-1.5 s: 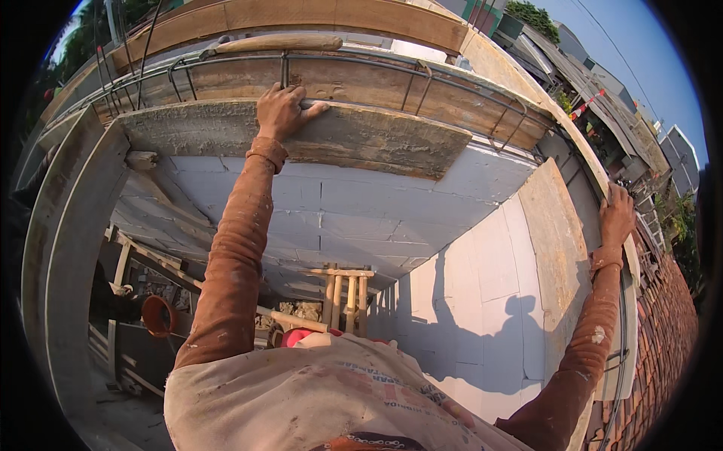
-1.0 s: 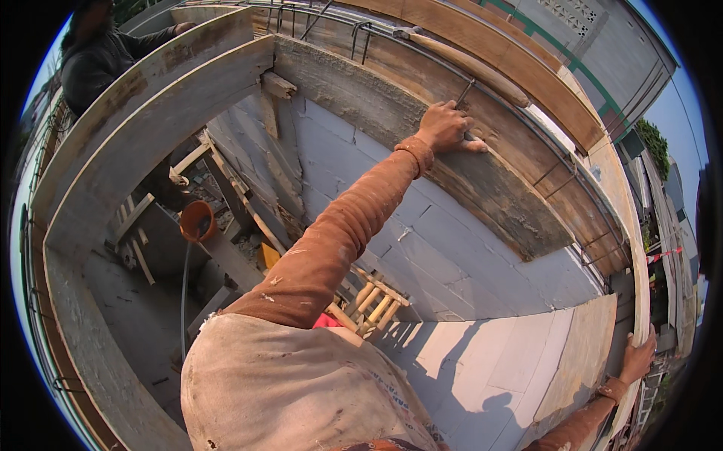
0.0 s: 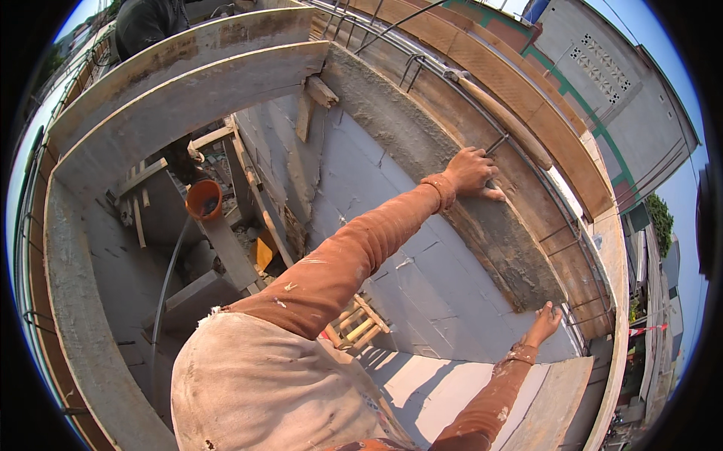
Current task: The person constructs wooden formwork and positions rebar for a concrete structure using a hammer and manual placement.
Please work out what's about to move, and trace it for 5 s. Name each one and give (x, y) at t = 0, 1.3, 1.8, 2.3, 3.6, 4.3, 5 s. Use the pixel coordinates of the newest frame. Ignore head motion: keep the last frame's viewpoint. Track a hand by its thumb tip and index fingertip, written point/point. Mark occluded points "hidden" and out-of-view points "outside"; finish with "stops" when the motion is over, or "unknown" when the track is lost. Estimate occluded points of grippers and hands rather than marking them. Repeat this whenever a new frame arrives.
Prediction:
wooden-handled claw hammer: (503, 116) (578, 289) (532, 344) (530, 347) hidden hidden hidden
dark cement-stained formwork board: (454, 180) (454, 186) (469, 197) (470, 197) (473, 204) (467, 192) (471, 199)
left hand: (502, 200)/(487, 176) (501, 194)/(484, 170) (493, 186)/(476, 165) (493, 186)/(475, 165) (499, 190)/(486, 171) (505, 194)/(492, 173) (498, 191)/(486, 172)
right hand: (551, 302)/(554, 305) (571, 303)/(561, 278) (541, 342)/(533, 331) (537, 344)/(530, 334) unknown

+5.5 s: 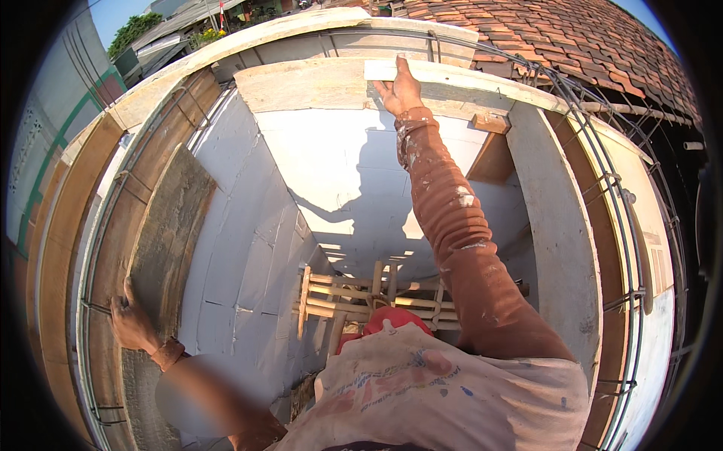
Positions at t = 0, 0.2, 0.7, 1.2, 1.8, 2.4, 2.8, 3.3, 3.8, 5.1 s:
long pale wooden batten: (480, 83) (463, 89) (440, 95) (394, 78) (158, 186) (133, 187) (326, 85) (305, 167) (189, 344) (236, 368)
dark cement-stained formwork board: (152, 299) (155, 296) (152, 315) (150, 310) (142, 340) (151, 337) (154, 304) (153, 312) (151, 344) (152, 333)
right hand: (397, 55)/(392, 61) (307, 77)/(325, 84) (422, 113)/(411, 106) (524, 97)/(501, 77) (364, 76)/(344, 66) (336, 74)/(294, 68) (284, 88)/(293, 71) (192, 199)/(195, 182) (183, 378)/(169, 336) outside

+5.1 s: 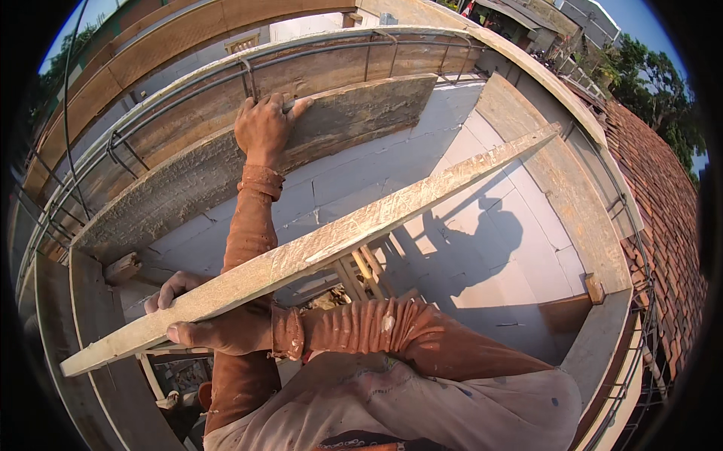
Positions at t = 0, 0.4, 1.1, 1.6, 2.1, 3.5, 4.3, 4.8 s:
long pale wooden batten: (305, 255) (272, 180) (252, 141) (196, 151) (232, 138) (240, 79) (306, 80) (372, 64)
dark cement-stained formwork board: (260, 152) (241, 153) (246, 165) (210, 178) (240, 167) (251, 150) (305, 141) (315, 135)
left hand: (311, 102)/(281, 107) (308, 104)/(282, 106) (291, 129)/(273, 126) (303, 118)/(290, 113) (301, 106)/(294, 100) (266, 99)/(247, 97) (250, 103)/(235, 100) (250, 103)/(232, 98)
right hand: (178, 332)/(164, 303) (167, 259)/(163, 235) (200, 164)/(201, 149) (210, 141)/(208, 143) (381, 109)/(390, 99) (390, 74)/(391, 50) (401, 71)/(407, 57) (431, 88)/(427, 87)

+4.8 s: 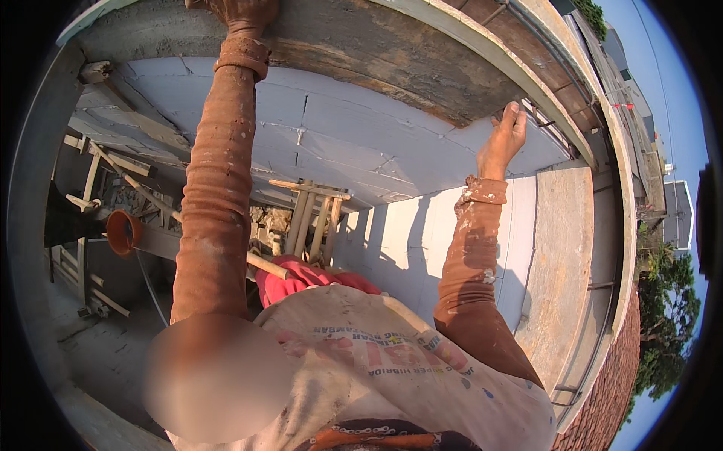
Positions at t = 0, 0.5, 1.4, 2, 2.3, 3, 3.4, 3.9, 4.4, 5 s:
long pale wooden batten: (474, 39) outside outside outside outside outside outside (407, 10) (427, 8) (427, 8)
dark cement-stained formwork board: (328, 39) (395, 36) outside outside (245, 3) (242, 2) (288, 24) (369, 41) (397, 44) (390, 43)
small metal nail: hidden hidden hidden hidden hidden hidden hidden hidden (495, 77) (486, 97)
left hand: outside outside outside outside outside outside outside outside (413, 90)/(407, 86) (424, 81)/(415, 80)
right hand: (513, 106)/(510, 105) (531, 99)/(533, 102) (543, 98)/(557, 97) (536, 100)/(540, 103) (525, 107)/(530, 101) (523, 108)/(528, 104) (524, 104)/(523, 101) (502, 90)/(497, 84) (492, 79)/(486, 73) (474, 110)/(479, 104)

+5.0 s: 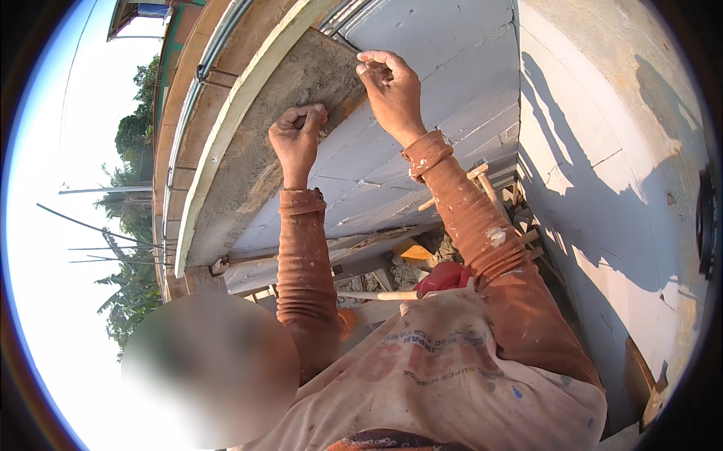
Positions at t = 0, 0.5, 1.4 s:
small metal nail: (349, 47) (334, 110) hidden
left hand: (318, 107)/(319, 110) (330, 112)/(330, 106) (441, 293)/(442, 287)
right hand: (359, 67)/(360, 55) (363, 120)/(347, 82) (354, 87)/(359, 52)

